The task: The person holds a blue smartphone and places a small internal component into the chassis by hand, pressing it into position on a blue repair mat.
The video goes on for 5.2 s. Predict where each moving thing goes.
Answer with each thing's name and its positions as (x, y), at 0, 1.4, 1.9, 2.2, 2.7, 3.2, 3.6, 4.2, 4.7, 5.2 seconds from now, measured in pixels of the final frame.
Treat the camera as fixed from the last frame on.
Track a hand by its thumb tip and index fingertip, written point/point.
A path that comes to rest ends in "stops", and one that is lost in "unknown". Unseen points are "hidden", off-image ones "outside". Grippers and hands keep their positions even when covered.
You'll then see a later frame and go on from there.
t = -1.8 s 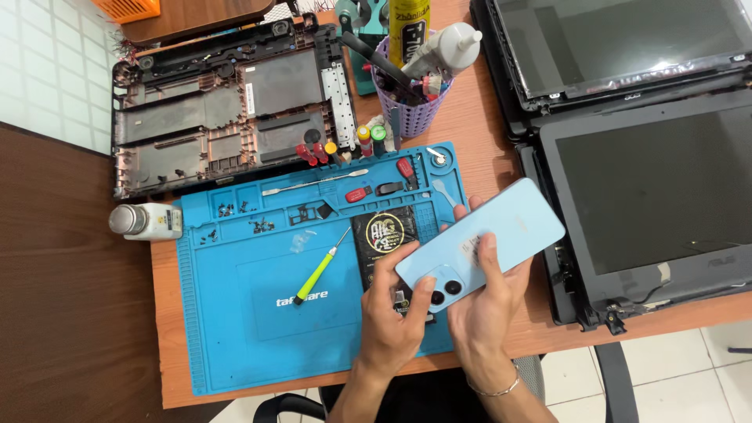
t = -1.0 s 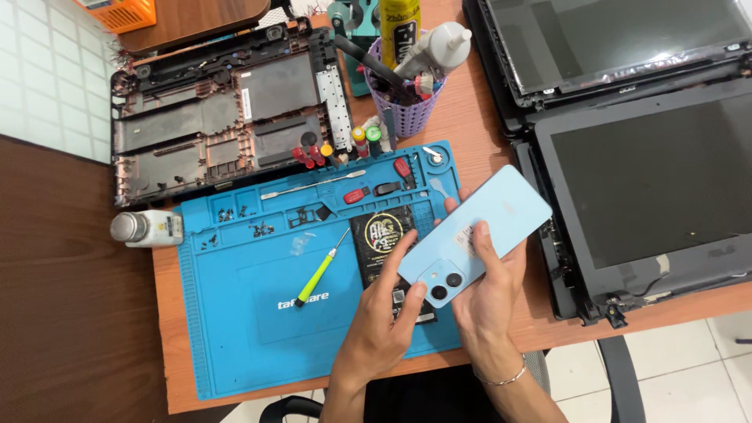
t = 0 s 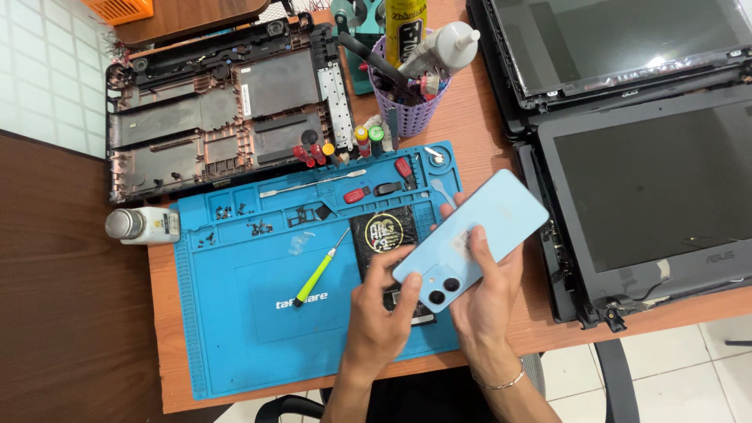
light blue smartphone: (470, 241) (455, 239) (459, 237) (455, 236) (437, 250) (439, 256) (439, 258) (439, 260) (446, 265) (447, 271)
left hand: (417, 277)/(410, 251) (436, 315)/(434, 271) (429, 307)/(428, 306) (439, 317)/(429, 309) (428, 325)/(437, 314) (431, 335)/(434, 331) (445, 348)/(457, 344) (444, 359)/(451, 355) (450, 352)/(461, 359) (455, 364)/(467, 366)
right hand: (477, 229)/(490, 196) (456, 222)/(446, 191) (459, 220)/(460, 185) (456, 219)/(446, 187) (443, 223)/(415, 201) (447, 226)/(407, 204) (446, 227)/(403, 206) (448, 230)/(401, 210) (451, 231)/(402, 210) (452, 238)/(402, 216)

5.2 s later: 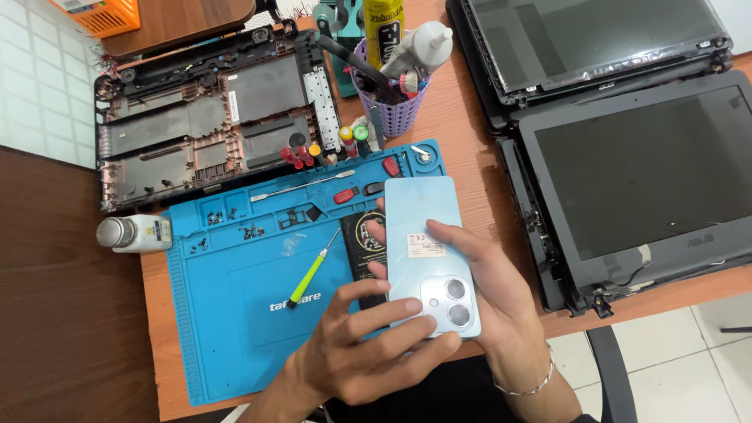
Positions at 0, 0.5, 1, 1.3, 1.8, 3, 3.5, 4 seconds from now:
light blue smartphone: (429, 256) (417, 257) (422, 260) (430, 257) (427, 255) (439, 243) (434, 244) (442, 240)
left hand: (440, 346)/(450, 346) (428, 346)/(434, 351) (422, 387)/(426, 352) (409, 403)/(421, 350) (410, 409)/(427, 344) (437, 413)/(455, 336) (458, 412)/(477, 339) (436, 410)/(454, 333)
right hand: (433, 224)/(385, 207) (420, 227)/(376, 214) (425, 228)/(380, 216) (435, 227)/(386, 208) (434, 226)/(390, 216) (446, 216)/(404, 201) (440, 215)/(395, 200) (453, 217)/(412, 189)

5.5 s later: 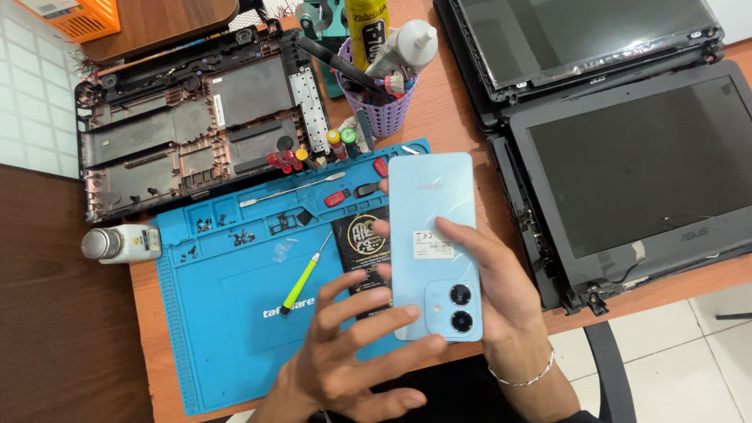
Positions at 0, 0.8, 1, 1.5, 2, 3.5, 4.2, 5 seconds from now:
light blue smartphone: (435, 247) (439, 244) (433, 247) (422, 250) (417, 249) (434, 246) (449, 239) (454, 236)
left hand: (426, 397)/(438, 346) (424, 365)/(421, 364) (437, 399)/(448, 348) (441, 415)/(456, 337) (443, 418)/(456, 338) (447, 352)/(459, 351) (446, 347)/(371, 287) (416, 294)/(395, 252)
right hand: (447, 222)/(410, 182) (451, 218)/(412, 182) (446, 223)/(409, 184) (430, 225)/(390, 198) (424, 225)/(383, 199) (444, 217)/(414, 178) (465, 212)/(444, 170) (480, 212)/(451, 170)

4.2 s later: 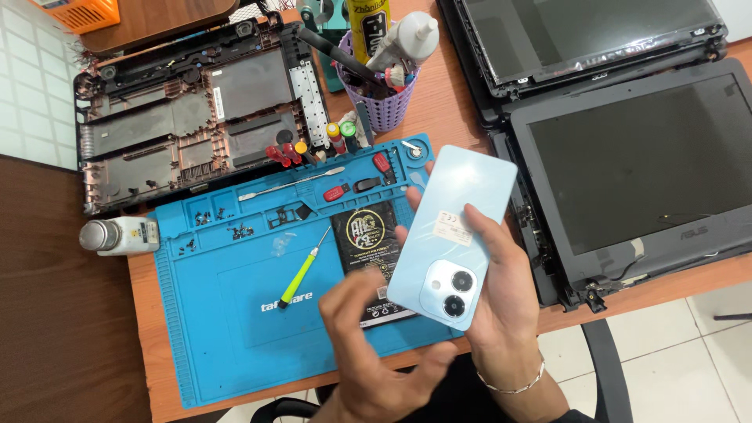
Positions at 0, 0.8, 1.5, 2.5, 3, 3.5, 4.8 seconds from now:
light blue smartphone: (452, 237) (458, 234) (460, 238) (488, 238) (496, 241) (492, 238) (461, 263)
left hand: (448, 346)/(373, 284) (418, 292)/(398, 250) (422, 291)/(403, 247) (439, 307)/(410, 251) (405, 292)/(412, 258) (376, 271)/(378, 247) (416, 265)/(395, 289)
right hand: (470, 210)/(449, 168) (485, 210)/(456, 167) (487, 212)/(454, 169) (516, 221)/(502, 162) (521, 232)/(518, 166) (514, 229)/(503, 161) (466, 258)/(449, 199)

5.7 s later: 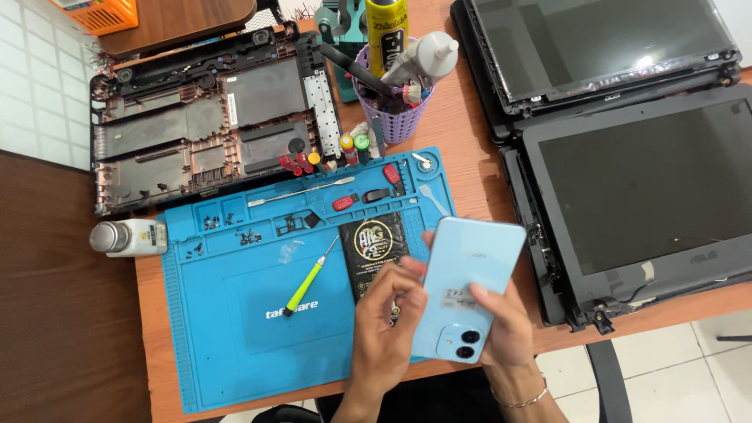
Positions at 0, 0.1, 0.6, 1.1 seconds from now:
left hand: (424, 291)/(422, 302) (417, 283)/(418, 293) (416, 296)/(416, 308) (428, 314)/(423, 292)

